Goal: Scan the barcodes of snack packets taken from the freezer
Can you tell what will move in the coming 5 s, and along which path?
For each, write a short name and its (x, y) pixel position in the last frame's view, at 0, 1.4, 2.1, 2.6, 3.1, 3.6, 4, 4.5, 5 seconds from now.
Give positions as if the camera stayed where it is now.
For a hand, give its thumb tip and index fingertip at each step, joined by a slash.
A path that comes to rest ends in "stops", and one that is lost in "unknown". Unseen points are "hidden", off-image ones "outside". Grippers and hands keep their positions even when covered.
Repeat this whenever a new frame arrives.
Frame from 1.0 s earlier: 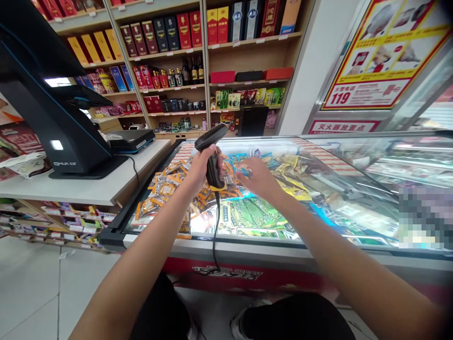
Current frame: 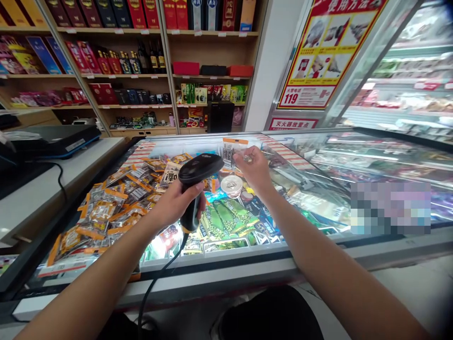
black handheld barcode scanner: (196, 184) (182, 174) (194, 185) (198, 192) (177, 174) (186, 181) (193, 184) (187, 180) (179, 174)
orange-edged snack packet: (233, 153) (245, 165) hidden hidden hidden hidden hidden hidden hidden
orange-edged snack packet: hidden (207, 184) (226, 159) (229, 158) (243, 171) hidden hidden hidden hidden
orange-edged snack packet: hidden hidden hidden hidden (198, 193) (207, 178) (219, 171) (232, 165) (242, 175)
left hand: (206, 183)/(202, 198) (192, 165)/(191, 180) (207, 178)/(204, 198) (210, 182)/(208, 197) (185, 162)/(188, 180) (199, 174)/(192, 185) (204, 183)/(196, 194) (198, 175)/(193, 185) (187, 167)/(185, 176)
right hand: (233, 154)/(243, 157) (205, 190)/(202, 178) (232, 156)/(223, 159) (233, 156)/(223, 156) (224, 179)/(223, 171) (204, 187)/(213, 165) (215, 179)/(221, 157) (229, 174)/(237, 154) (199, 197)/(202, 178)

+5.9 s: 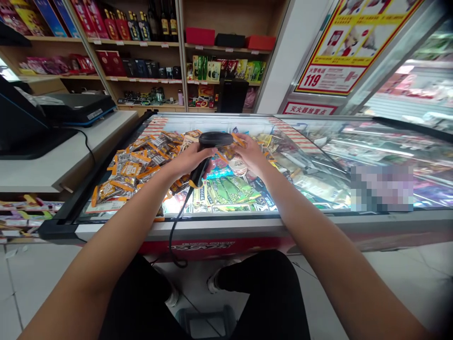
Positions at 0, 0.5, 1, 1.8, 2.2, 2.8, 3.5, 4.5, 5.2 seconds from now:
black handheld barcode scanner: (208, 151) (207, 148) (208, 150) (216, 158) (217, 161) (191, 132) (203, 142) (215, 159) (194, 135)
orange-edged snack packet: (234, 145) (239, 139) (241, 137) (244, 132) (243, 133) (240, 156) hidden hidden hidden
orange-edged snack packet: hidden hidden hidden hidden hidden (199, 173) (217, 152) (241, 139) (249, 152)
left hand: (219, 150)/(213, 158) (216, 147)/(209, 155) (218, 148)/(219, 151) (228, 160)/(220, 171) (229, 167)/(220, 172) (197, 125)/(197, 138) (212, 145)/(208, 148) (219, 170)/(213, 169) (201, 130)/(202, 142)
right hand: (230, 145)/(232, 137) (238, 137)/(236, 139) (232, 138)/(227, 149) (237, 139)/(240, 138) (238, 140)/(239, 139) (196, 180)/(193, 162) (219, 152)/(219, 150) (242, 136)/(229, 134) (227, 158)/(237, 144)

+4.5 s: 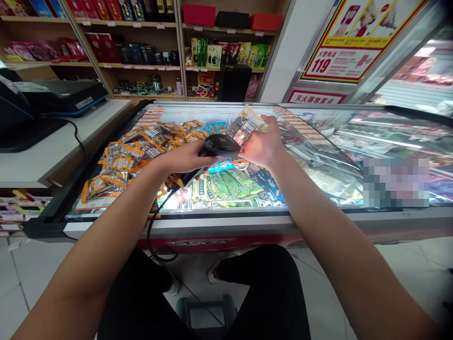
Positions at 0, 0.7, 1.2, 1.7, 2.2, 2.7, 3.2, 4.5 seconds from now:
black handheld barcode scanner: (214, 151) (190, 124) (190, 125) (192, 127) (207, 145) (208, 146) (192, 129) (209, 149)
orange-edged snack packet: (245, 127) (253, 143) (243, 143) hidden hidden hidden hidden hidden
orange-edged snack packet: hidden hidden (200, 169) (221, 149) (247, 124) (249, 122) (253, 140) hidden
orange-edged snack packet: hidden hidden hidden (208, 168) (208, 168) (208, 168) (208, 168) (241, 121)
left hand: (220, 163)/(212, 162) (198, 117)/(200, 131) (197, 110)/(201, 130) (199, 118)/(200, 132) (219, 147)/(210, 157) (220, 150)/(210, 161) (202, 118)/(200, 132) (222, 147)/(219, 159)
right hand: (245, 124)/(230, 124) (228, 150)/(239, 135) (200, 182)/(196, 163) unknown

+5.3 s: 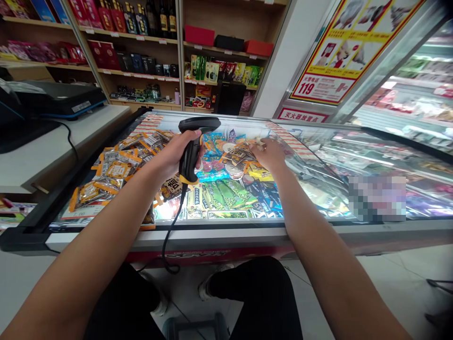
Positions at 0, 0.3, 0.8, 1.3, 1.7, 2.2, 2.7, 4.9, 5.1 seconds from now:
black handheld barcode scanner: (194, 142) (183, 133) (183, 131) (201, 152) (208, 159) (206, 156) (188, 136) (202, 148) (187, 137)
orange-edged snack packet: (171, 187) (171, 187) (171, 187) (229, 138) (234, 132) (237, 131) (237, 150) hidden hidden
left hand: (204, 130)/(201, 144) (190, 117)/(193, 132) (189, 114)/(192, 131) (215, 147)/(208, 161) (221, 155)/(212, 172) (221, 148)/(212, 167) (197, 118)/(196, 138) (214, 142)/(208, 154) (198, 124)/(194, 138)
right hand: (251, 145)/(258, 142) (212, 165)/(210, 157) (199, 170)/(195, 159) (232, 133)/(225, 138) (234, 132)/(232, 140) (238, 130)/(232, 135) (227, 156)/(232, 148) unknown

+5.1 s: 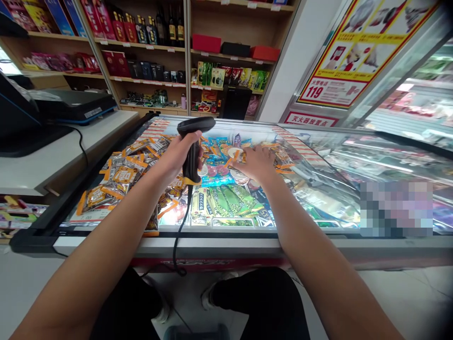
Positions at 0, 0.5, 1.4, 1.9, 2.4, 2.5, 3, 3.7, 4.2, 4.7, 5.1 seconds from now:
black handheld barcode scanner: (193, 144) (187, 140) (195, 143) (212, 162) (201, 150) (189, 140) (185, 135) (205, 152) (211, 160) (186, 138) (183, 137)
orange-edged snack packet: hidden (205, 150) (236, 138) (242, 134) (249, 139) (256, 153) hidden hidden hidden hidden hidden
orange-edged snack packet: hidden hidden hidden hidden hidden hidden (202, 168) (238, 134) (243, 132) (259, 150) hidden
left hand: (204, 131)/(200, 145) (197, 127)/(193, 139) (204, 133)/(202, 147) (226, 157)/(218, 170) (210, 135)/(208, 154) (196, 121)/(199, 142) (186, 116)/(194, 135) (215, 144)/(211, 160) (224, 156)/(215, 171) (197, 125)/(193, 139) (193, 118)/(189, 136)
right hand: (230, 160)/(242, 151) (206, 154)/(204, 142) (241, 128)/(226, 135) (252, 127)/(232, 129) (246, 140)/(246, 140) (245, 151)/(253, 148) (206, 173)/(197, 164) (246, 126)/(236, 130) (253, 122)/(240, 126) (237, 148)/(242, 141) (178, 200)/(173, 181)

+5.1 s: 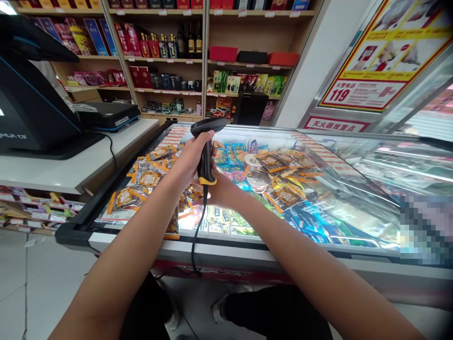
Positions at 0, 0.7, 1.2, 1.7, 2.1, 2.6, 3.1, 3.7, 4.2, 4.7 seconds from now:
black handheld barcode scanner: (206, 144) (222, 156) (238, 167) (214, 149) (194, 135) (201, 139) (232, 167) (228, 161) (204, 139) (197, 135)
orange-edged snack packet: (196, 192) (265, 145) (270, 142) (287, 158) hidden hidden hidden hidden hidden hidden
orange-edged snack packet: hidden hidden hidden hidden (185, 207) (215, 175) (262, 151) (276, 139) (285, 147) (298, 160)
left hand: (217, 127)/(211, 144) (235, 151)/(228, 161) (251, 171)/(239, 180) (225, 137)/(221, 150) (200, 117)/(205, 135) (209, 124)/(209, 141) (238, 178)/(226, 180) (238, 169)/(226, 173) (214, 132)/(208, 141) (202, 117)/(209, 139)
right hand: (196, 205)/(191, 186) (279, 127)/(255, 140) (284, 124)/(258, 138) (270, 151)/(280, 150) (184, 226)/(178, 197) (216, 177)/(216, 174) (263, 138)/(258, 151) (288, 129)/(279, 136) unknown

